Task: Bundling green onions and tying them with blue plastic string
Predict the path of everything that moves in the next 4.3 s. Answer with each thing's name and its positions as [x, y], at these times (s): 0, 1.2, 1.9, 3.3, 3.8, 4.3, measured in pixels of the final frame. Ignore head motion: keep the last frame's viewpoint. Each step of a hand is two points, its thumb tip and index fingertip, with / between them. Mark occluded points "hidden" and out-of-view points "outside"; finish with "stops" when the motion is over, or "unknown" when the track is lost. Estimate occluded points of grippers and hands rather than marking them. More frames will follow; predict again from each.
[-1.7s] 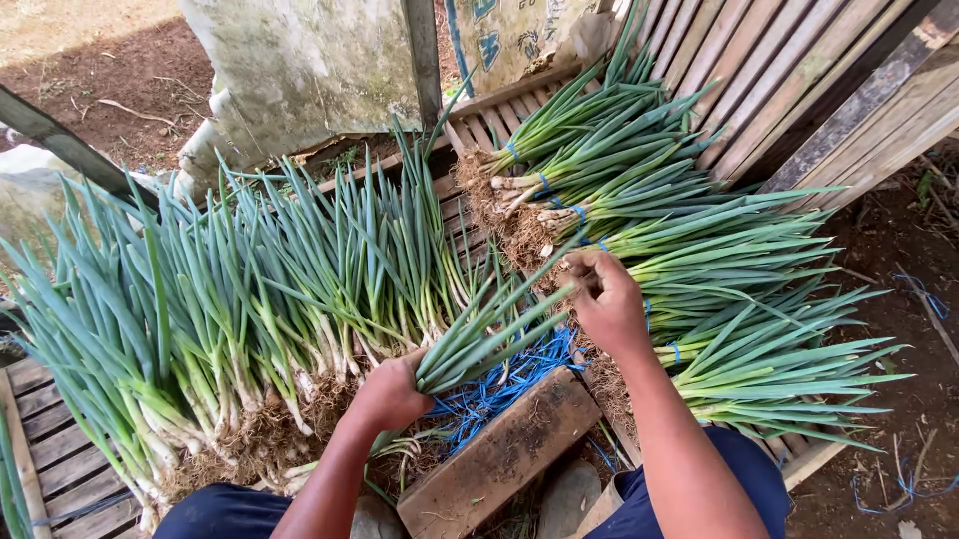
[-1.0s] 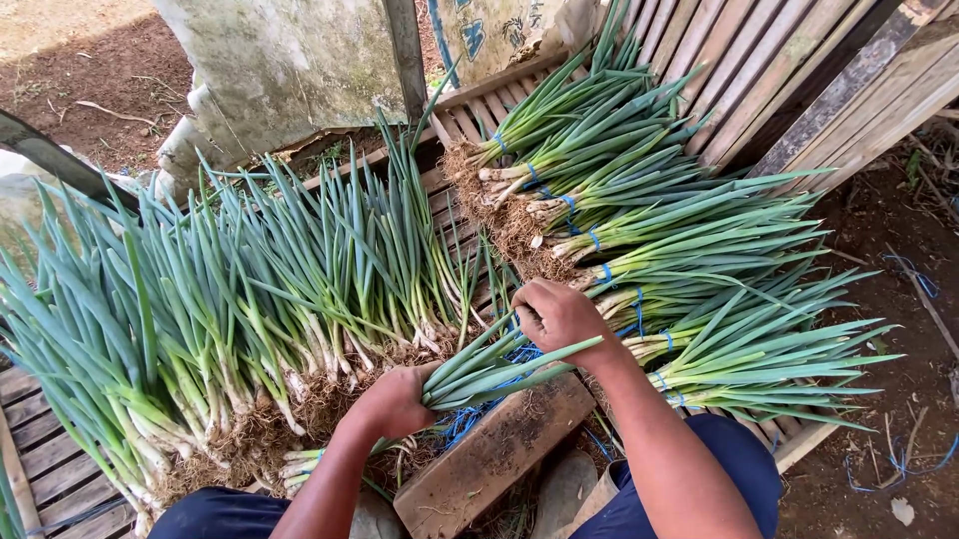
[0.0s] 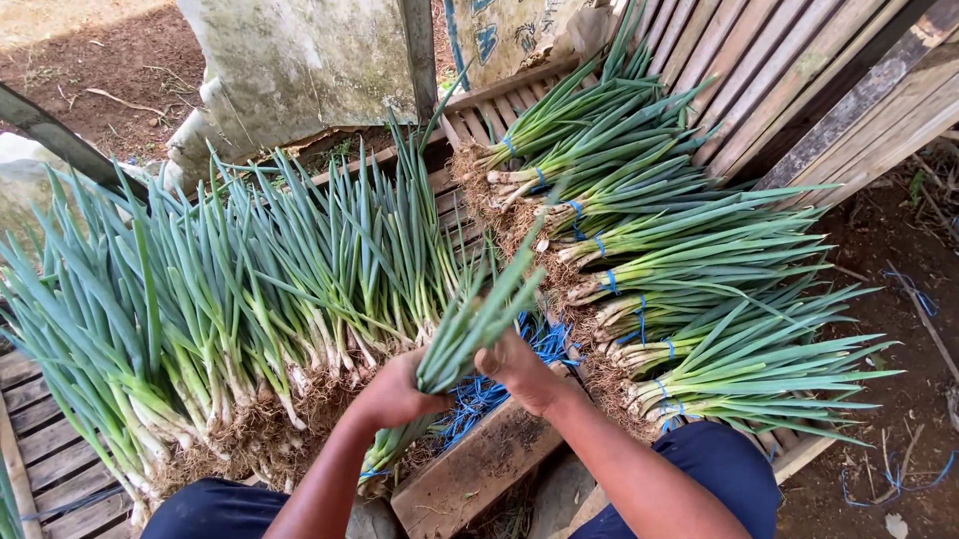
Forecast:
green onion bundle tied with blue string: [445, 359] [482, 360] [509, 348] [684, 313] [693, 329] [711, 302]
left hand: [455, 407]/[455, 378] [491, 398]/[477, 378] [513, 396]/[494, 372] [603, 348]/[583, 325] [586, 389]/[568, 343] [612, 366]/[598, 321]
right hand: [466, 354]/[458, 315] [474, 338]/[517, 290] [511, 305]/[528, 283] [757, 246]/[789, 236] [656, 341]/[633, 323] [700, 319]/[670, 281]

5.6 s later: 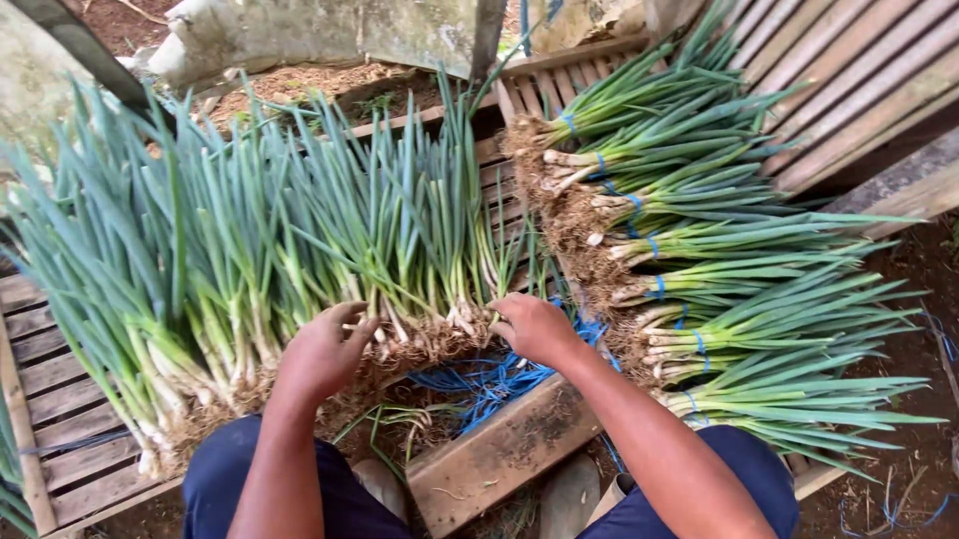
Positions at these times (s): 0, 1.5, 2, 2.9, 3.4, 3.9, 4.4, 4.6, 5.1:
untied bunch of green onions: [375, 255] [375, 255] [339, 244] [416, 250] [432, 264] [436, 264] [374, 260] [435, 255] [411, 264]
left hand: [379, 325]/[367, 310] [282, 335]/[231, 319] [341, 329]/[307, 286] [406, 302]/[388, 296] [468, 346]/[449, 322] [477, 337]/[455, 319] [424, 308]/[421, 289] [453, 314]/[456, 305] [459, 328]/[457, 315]
right hand: [492, 328]/[494, 310] [368, 321]/[358, 307] [413, 284]/[417, 280] [423, 339]/[432, 310] [457, 346]/[464, 327] [482, 332]/[488, 315] [537, 308]/[543, 284] [480, 345]/[473, 321] [464, 345]/[478, 304]

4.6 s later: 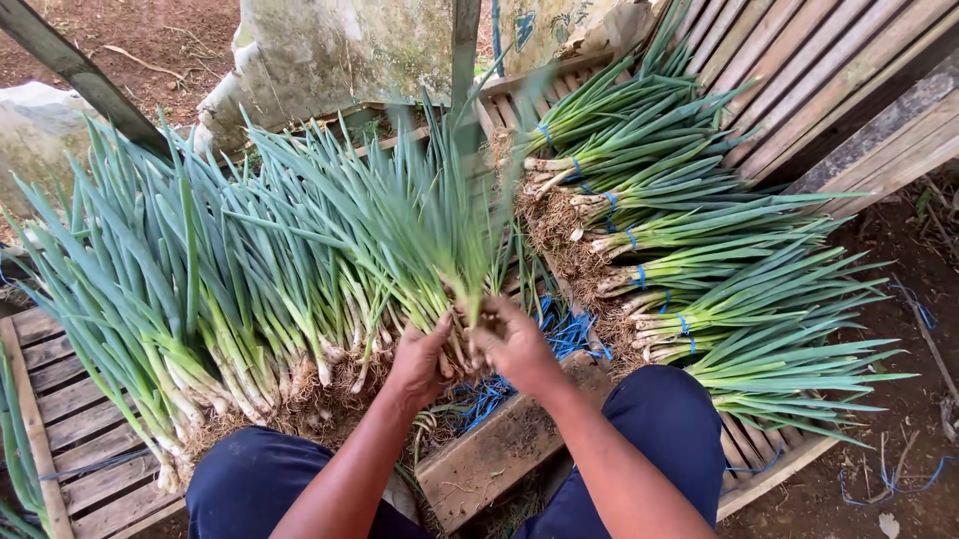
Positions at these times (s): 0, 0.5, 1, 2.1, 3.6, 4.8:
untied bunch of green onions: [429, 262] [407, 272] [412, 272] [410, 270] [373, 271] [374, 278]
right hand: [476, 335]/[468, 314] [462, 337]/[472, 300] [445, 357]/[468, 328] [456, 339]/[467, 314] [457, 326]/[457, 310] [464, 318]/[470, 331]

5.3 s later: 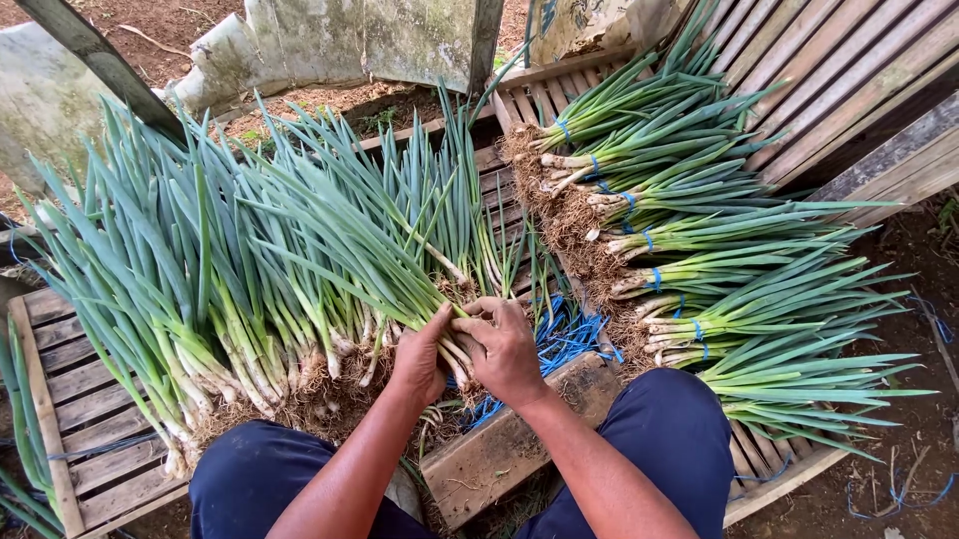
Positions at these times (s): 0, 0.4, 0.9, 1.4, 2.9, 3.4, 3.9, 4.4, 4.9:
left hand: [454, 307]/[450, 317] [460, 317]/[455, 321] [454, 317]/[449, 321] [451, 316]/[450, 318] [432, 298]/[442, 289] [429, 299]/[428, 280] [418, 294]/[425, 281] [422, 300]/[427, 299] [417, 288]/[431, 296]
right hand: [458, 335]/[456, 329] [464, 328]/[460, 334] [467, 324]/[476, 333] [463, 336]/[453, 337] [474, 331]/[473, 322] [496, 306]/[491, 301] [444, 350]/[451, 341] [468, 335]/[467, 335] [443, 354]/[452, 332]

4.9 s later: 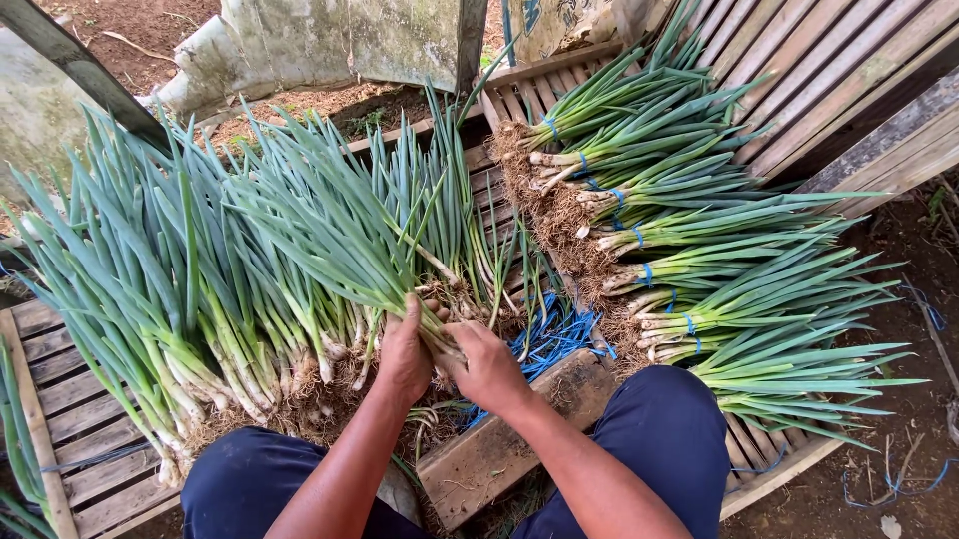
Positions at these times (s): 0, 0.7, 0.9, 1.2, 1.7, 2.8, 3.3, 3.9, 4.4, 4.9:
left hand: [406, 290]/[421, 297] [410, 296]/[413, 289] [411, 300]/[410, 292] [424, 301]/[437, 299] [439, 306]/[443, 294] [433, 295]/[445, 304] [434, 296]/[443, 313] [438, 298]/[443, 315] [432, 296]/[444, 304] [436, 297]/[442, 306]
right hand: [434, 356]/[443, 333] [445, 339]/[445, 347] [458, 325]/[459, 327] [437, 335]/[448, 330] [481, 302]/[473, 312] [444, 336]/[460, 329] [478, 306]/[479, 317] [471, 306]/[473, 320] [444, 345]/[454, 325] [461, 319]/[460, 318]

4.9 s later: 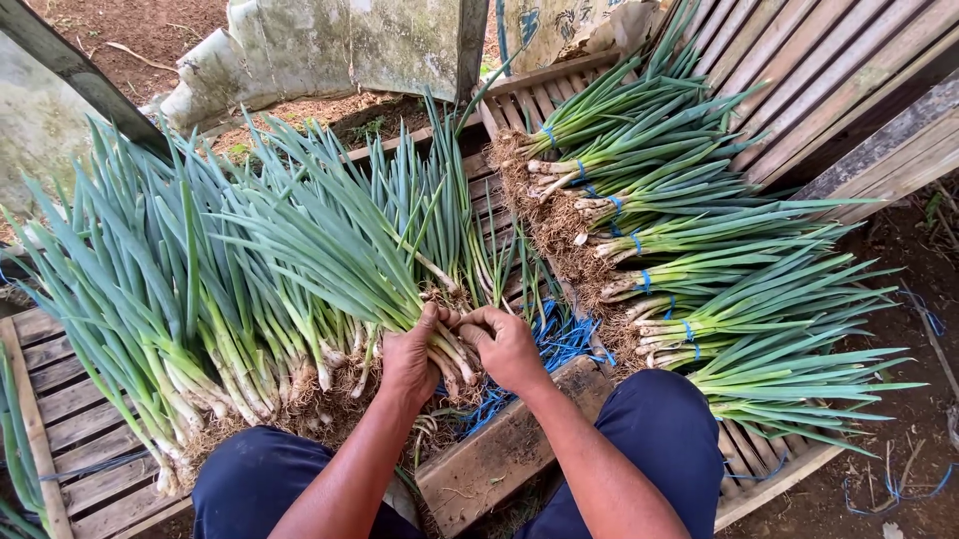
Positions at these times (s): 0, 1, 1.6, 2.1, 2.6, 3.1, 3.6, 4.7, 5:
untied bunch of green onions: [373, 284] [323, 297] [310, 296] [319, 278] [332, 254] [313, 260] [355, 259] [367, 282] [373, 291]
left hand: [433, 304]/[439, 314] [368, 287]/[374, 300] [333, 286]/[356, 292] [353, 279]/[372, 293] [366, 264]/[380, 276] [330, 254]/[345, 271] [387, 262]/[397, 271] [410, 275]/[421, 300] [432, 284]/[441, 297]
right hand: [458, 326]/[457, 326] [475, 311]/[473, 319] [431, 341]/[438, 352] [432, 368]/[461, 378] [429, 372]/[455, 386] [479, 349]/[478, 320] [480, 323]/[473, 312] [532, 338]/[492, 293] [506, 311]/[476, 314]

